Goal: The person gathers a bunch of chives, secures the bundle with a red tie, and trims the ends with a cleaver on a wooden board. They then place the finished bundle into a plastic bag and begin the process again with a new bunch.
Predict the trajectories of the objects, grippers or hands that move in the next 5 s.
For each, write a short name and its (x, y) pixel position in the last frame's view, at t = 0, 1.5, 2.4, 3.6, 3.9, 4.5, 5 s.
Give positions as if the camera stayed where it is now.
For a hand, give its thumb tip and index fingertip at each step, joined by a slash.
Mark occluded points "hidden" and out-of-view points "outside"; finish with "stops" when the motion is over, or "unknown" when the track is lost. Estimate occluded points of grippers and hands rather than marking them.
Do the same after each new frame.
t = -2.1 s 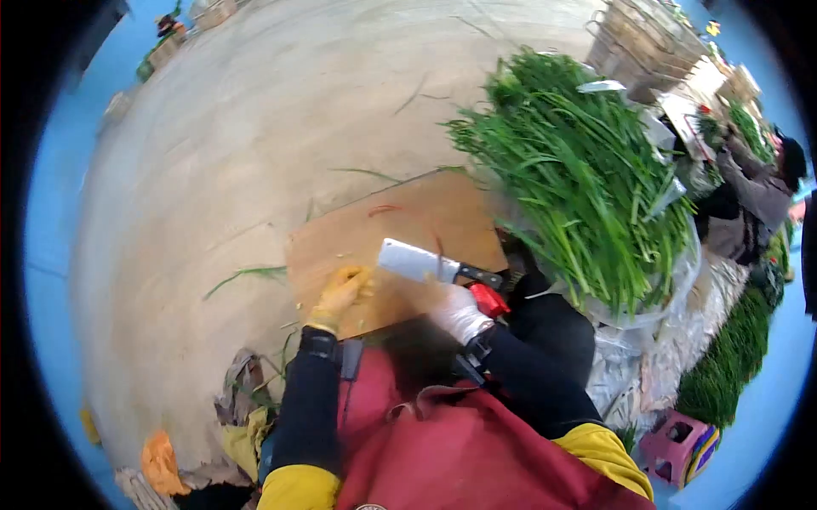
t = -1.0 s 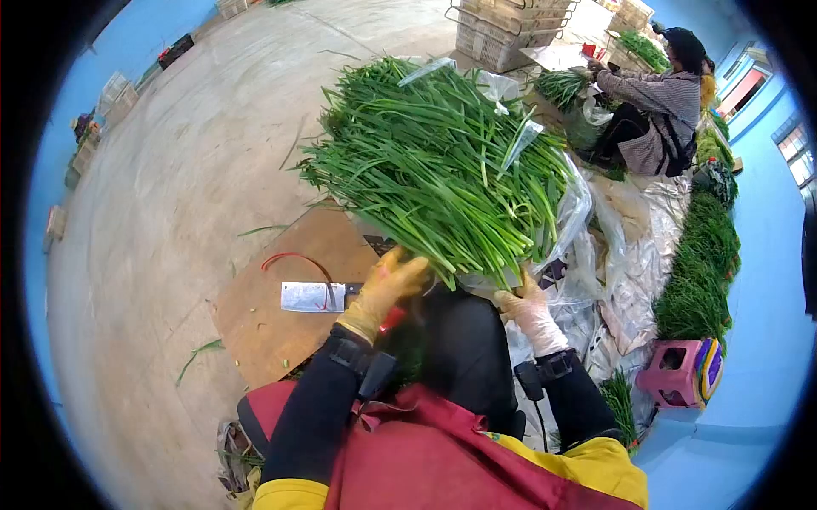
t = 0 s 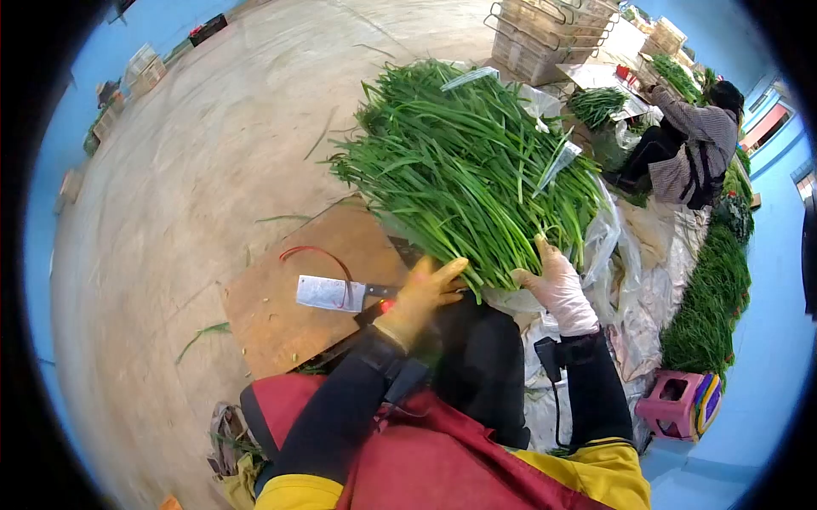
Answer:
left hand: (462, 262)/(454, 254) (475, 239)/(477, 247) (483, 246)/(478, 238) (476, 256)/(473, 252) (478, 242)/(478, 238) (460, 253)/(452, 249) (473, 265)/(463, 254)
right hand: (517, 274)/(545, 235) (515, 257)/(508, 256) (461, 285)/(473, 260) (490, 275)/(497, 277) (484, 263)/(475, 264) (469, 301)/(463, 291) (459, 306)/(461, 287)

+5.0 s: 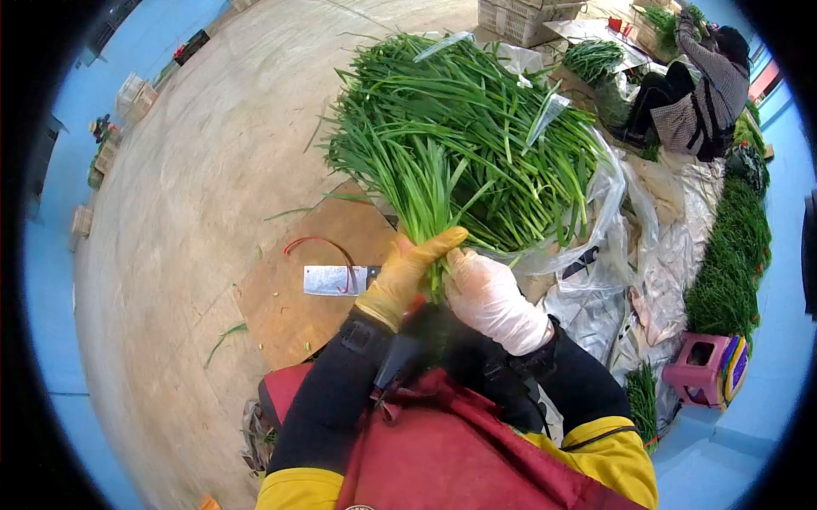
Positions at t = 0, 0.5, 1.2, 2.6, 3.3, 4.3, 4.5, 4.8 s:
bunch of green chives: (416, 191) (402, 191) (244, 317) (313, 330) (320, 303) (208, 407) (170, 415) (205, 361)
left hand: (455, 233)/(448, 224) (429, 234)/(426, 227) (254, 408)/(262, 377) (335, 457)/(312, 408) (347, 437)/(319, 392) (223, 409)/(216, 384) (167, 406)/(168, 381) (175, 365)/(180, 345)
right hand: (449, 279)/(451, 258) (474, 247)/(459, 238) (525, 160)/(502, 170) (337, 320)/(305, 315) (300, 366)/(276, 319) (269, 409)/(256, 384) (297, 340)/(292, 330) (328, 333)/(321, 330)

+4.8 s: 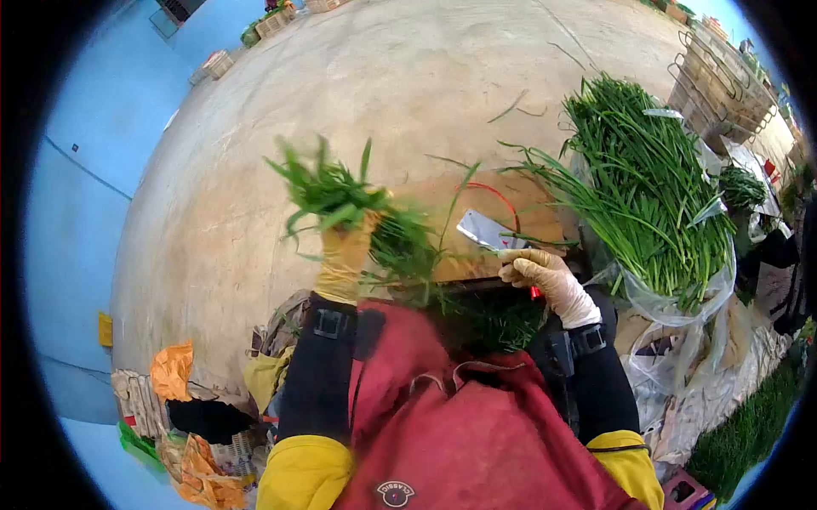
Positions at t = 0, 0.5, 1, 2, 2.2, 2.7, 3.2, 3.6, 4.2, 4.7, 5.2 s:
bunch of green chives: (364, 217) (355, 209) (318, 272) (320, 320) (322, 321) (316, 327) (209, 248) (187, 239) (185, 257) (332, 328) (352, 333)
left hand: (327, 200)/(347, 187) (308, 190)/(335, 175) (234, 176)/(245, 178) (245, 316)/(255, 318) (245, 314)/(255, 320) (235, 318)/(245, 320) (145, 236)/(151, 228) (113, 217)/(121, 210) (116, 236)/(125, 224) (233, 314)/(245, 318) (255, 326)/(267, 331)
right hand: (519, 262)/(505, 258) (527, 234)/(505, 218) (415, 279)/(380, 308) (475, 312)/(461, 281) (420, 288)/(415, 262) (490, 308)/(494, 306) (373, 325)/(377, 309) (280, 316)/(275, 309) (364, 347)/(347, 324) (423, 303)/(407, 306) (518, 290)/(506, 289)

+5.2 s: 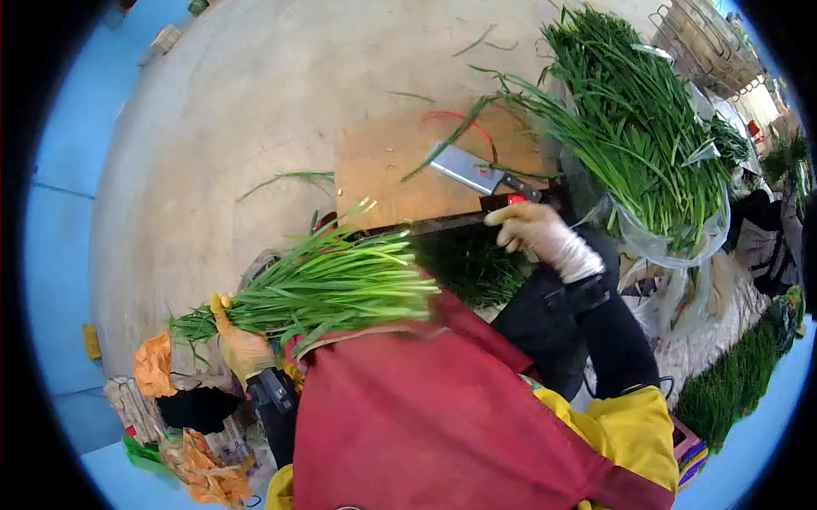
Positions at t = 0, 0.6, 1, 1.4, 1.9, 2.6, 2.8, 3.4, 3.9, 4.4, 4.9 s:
bunch of green chives: (319, 291) (330, 279) (329, 282) (335, 280) (325, 282) (333, 275) (329, 276) (329, 279) (329, 281) (324, 281) (305, 296)
brown plaid cloth: hidden hidden hidden hidden (550, 316) (640, 306) (676, 319) (562, 305) (573, 286) (565, 289) (581, 268)
left hand: (212, 301)/(225, 304) (225, 268)/(234, 278) (228, 261)/(242, 260) (241, 252)/(253, 246) (238, 254)/(235, 245) (232, 269)/(239, 254) (236, 275)/(233, 256) (226, 270)/(236, 272) (221, 271)/(237, 274) (223, 281)/(234, 287) (215, 309)/(226, 308)
right hand: (505, 225)/(491, 224) (585, 218)/(577, 212) (572, 230)/(568, 230) (621, 258)/(614, 247) (560, 319)/(566, 309) (675, 329)/(675, 318) (728, 331)/(726, 309) (623, 271)/(618, 250) (643, 248)/(646, 237) (618, 271)/(618, 258) (415, 275)/(415, 265)

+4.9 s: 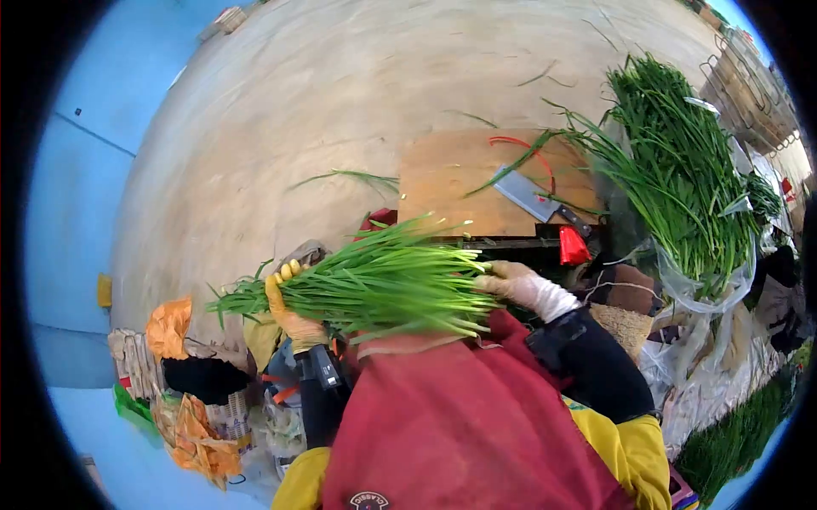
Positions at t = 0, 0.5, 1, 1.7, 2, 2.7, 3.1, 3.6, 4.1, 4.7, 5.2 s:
bunch of green chives: (364, 287) (368, 285) (372, 287) (369, 289) (362, 292) (356, 297) (355, 295) (353, 296) (348, 294) (355, 296) (357, 298)
left hand: (268, 282)/(279, 284) (270, 280)/(282, 288) (275, 275)/(286, 284) (267, 273)/(278, 280) (262, 271)/(273, 278) stops
right hand: (475, 284)/(472, 276) (464, 265)/(455, 264) (500, 270)/(495, 278) (467, 257)/(455, 222) (461, 247)/(449, 213) (496, 267)/(495, 254) (425, 243)/(430, 232) (518, 294)/(517, 288) (403, 245)/(395, 235) (498, 280)/(494, 270) (453, 240)/(447, 232)

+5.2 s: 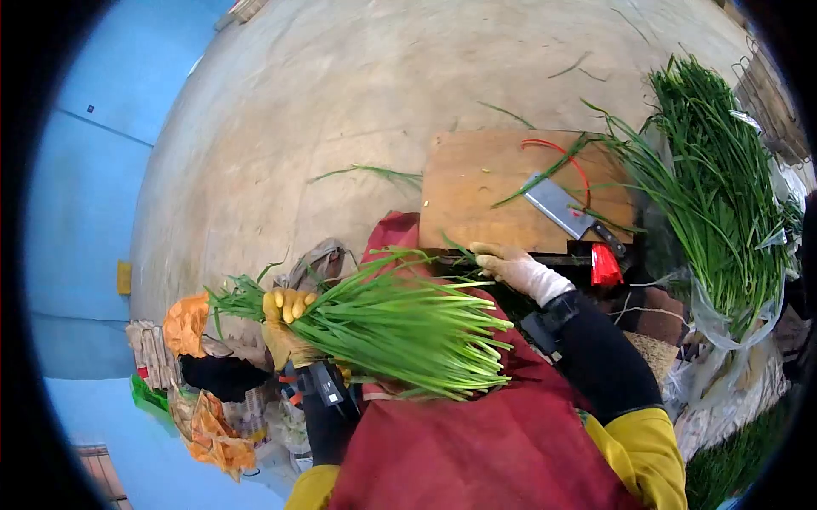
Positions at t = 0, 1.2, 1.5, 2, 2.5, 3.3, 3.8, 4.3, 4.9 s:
bunch of green chives: (373, 326) (366, 326) (353, 328) (339, 329) (347, 334) (326, 331) (346, 330) (368, 313) (384, 309)
left hand: (266, 296)/(278, 307) (264, 304)/(278, 308) (265, 307)/(278, 311) (270, 323)/(284, 327) (298, 328)/(310, 330) (295, 321)/(306, 324) (290, 326)/(298, 330) (289, 332)/(296, 329) (332, 339)/(299, 317)
right hand: (479, 262)/(473, 250) (422, 272)/(413, 248) (454, 277)/(451, 272) (480, 280)/(466, 287) (525, 290)/(523, 294) (514, 325)/(507, 308) (512, 286)/(504, 283) (545, 273)/(542, 273) (484, 324)/(475, 317)

